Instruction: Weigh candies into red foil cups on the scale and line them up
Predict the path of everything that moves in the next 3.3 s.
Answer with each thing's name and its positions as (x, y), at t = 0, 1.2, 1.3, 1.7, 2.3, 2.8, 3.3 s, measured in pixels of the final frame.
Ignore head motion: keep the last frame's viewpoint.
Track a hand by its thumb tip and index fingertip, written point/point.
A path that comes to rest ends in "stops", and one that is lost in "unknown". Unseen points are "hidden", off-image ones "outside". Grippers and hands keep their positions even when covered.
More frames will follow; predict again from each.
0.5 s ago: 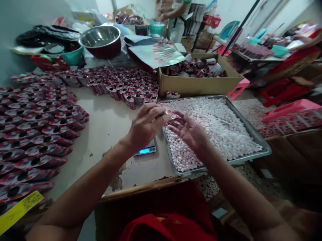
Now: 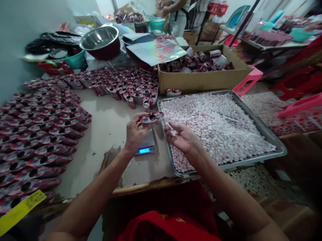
red foil cup: (152, 118) (140, 136) stops
left hand: (155, 124)/(149, 115) (108, 148)/(100, 135) (108, 148)/(101, 135) (112, 148)/(105, 134) (115, 147)/(109, 133) (118, 146)/(110, 131) (121, 148)/(115, 132)
right hand: (171, 125)/(172, 121) (142, 132)/(140, 134) (142, 131)/(140, 133) (141, 136)/(138, 132) (131, 126)/(139, 128) (133, 131)/(137, 131) (136, 132)/(135, 131)

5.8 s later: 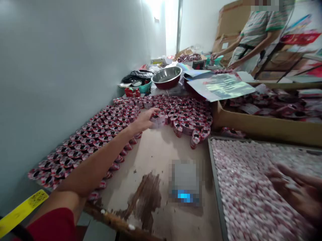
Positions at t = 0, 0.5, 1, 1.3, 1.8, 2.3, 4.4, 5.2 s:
red foil cup: (158, 121) (186, 176) (183, 176) (183, 176) (183, 176) (186, 175) hidden hidden
left hand: (156, 126)/(160, 113) (181, 177)/(195, 170) (154, 167)/(151, 156) (157, 167)/(155, 158) (163, 175)/(161, 158) (185, 176)/(190, 167) (142, 134)/(144, 128) (121, 102)/(119, 102)

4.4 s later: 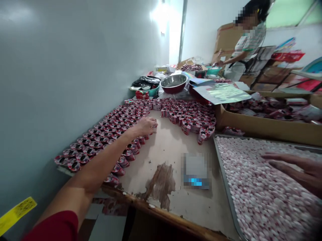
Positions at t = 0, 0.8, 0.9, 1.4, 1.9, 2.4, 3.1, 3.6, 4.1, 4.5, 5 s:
red foil cup: hidden hidden hidden (139, 107) (133, 95) (166, 140) (171, 143) stops
few red foil cups: hidden (156, 105) (156, 105) (150, 107) (148, 104) (174, 132) (181, 139) stops
cluster of red foil cups: hidden (163, 99) (163, 99) (163, 99) (163, 99) (163, 99) (163, 103) (164, 110) (166, 114) (165, 114) (170, 119)
left hand: (155, 130)/(157, 125) (133, 103)/(131, 103) (138, 104)/(136, 104) (140, 104)/(141, 104) (130, 91)/(135, 94) (164, 141)/(168, 141) (155, 97)/(152, 98) (160, 100)/(157, 104) (159, 105)/(156, 106) (160, 105)/(159, 106) (163, 109)/(162, 109)

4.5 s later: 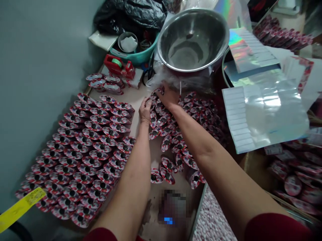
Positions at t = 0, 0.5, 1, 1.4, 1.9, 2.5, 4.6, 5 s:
red foil cup: (155, 178) (155, 178) (155, 178) (155, 178) (165, 188) (176, 201) outside outside
cluster of red foil cups: (159, 112) (164, 123) (168, 142) (168, 144) (169, 153) stops
left hand: (151, 100)/(151, 98) (155, 111)/(155, 106) (156, 130)/(156, 124) (159, 138)/(155, 130) (160, 201)/(161, 199) (167, 217)/(173, 222) outside outside
right hand: (158, 91)/(163, 86) (159, 103)/(161, 100) (161, 123)/(163, 118) (165, 127)/(166, 118) (206, 181)/(204, 167) outside outside outside

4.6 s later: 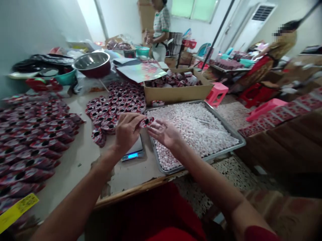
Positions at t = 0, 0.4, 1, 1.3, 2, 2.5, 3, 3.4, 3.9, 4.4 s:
red foil cup: (146, 123) (162, 116) (128, 141) (130, 142) (130, 142) (130, 142) (142, 124) (129, 130) (128, 141) (126, 142)
handful of pale pink candies: (155, 129) (154, 127) (153, 124) (146, 124) (144, 120) (154, 113) (151, 129) (147, 136) (158, 123) (148, 123)
left hand: (144, 125)/(147, 119) (158, 114)/(163, 109) (131, 144)/(127, 136) (121, 147)/(117, 137) (104, 133)/(95, 124) (126, 145)/(118, 133) (141, 129)/(147, 125) (134, 132)/(128, 126) (131, 146)/(126, 134) (120, 132)/(119, 128)
right hand: (159, 118)/(157, 118) (164, 111)/(162, 108) (150, 120)/(150, 118) (142, 123)/(138, 119) (141, 117)/(137, 117) (152, 111)/(150, 111) (149, 124)/(146, 121) (146, 128)/(144, 125) (156, 121)/(154, 118) (146, 121)/(142, 117)

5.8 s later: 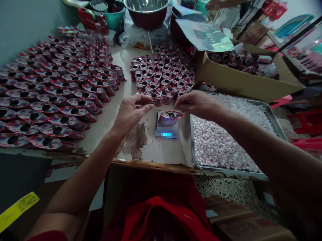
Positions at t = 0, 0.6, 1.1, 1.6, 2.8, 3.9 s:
red foil cup: (170, 118) (170, 118) (168, 118) (134, 123) hidden (92, 127)
left hand: (154, 106)/(153, 102) (165, 104)/(165, 99) (162, 122)/(163, 106) (137, 127)/(139, 120) (121, 114)/(123, 112) (150, 119)/(149, 112)
right hand: (179, 109)/(176, 109) (239, 98)/(237, 90) (167, 113)/(167, 114) (172, 99)/(168, 101) (205, 114)/(205, 116) (219, 115)/(215, 116)

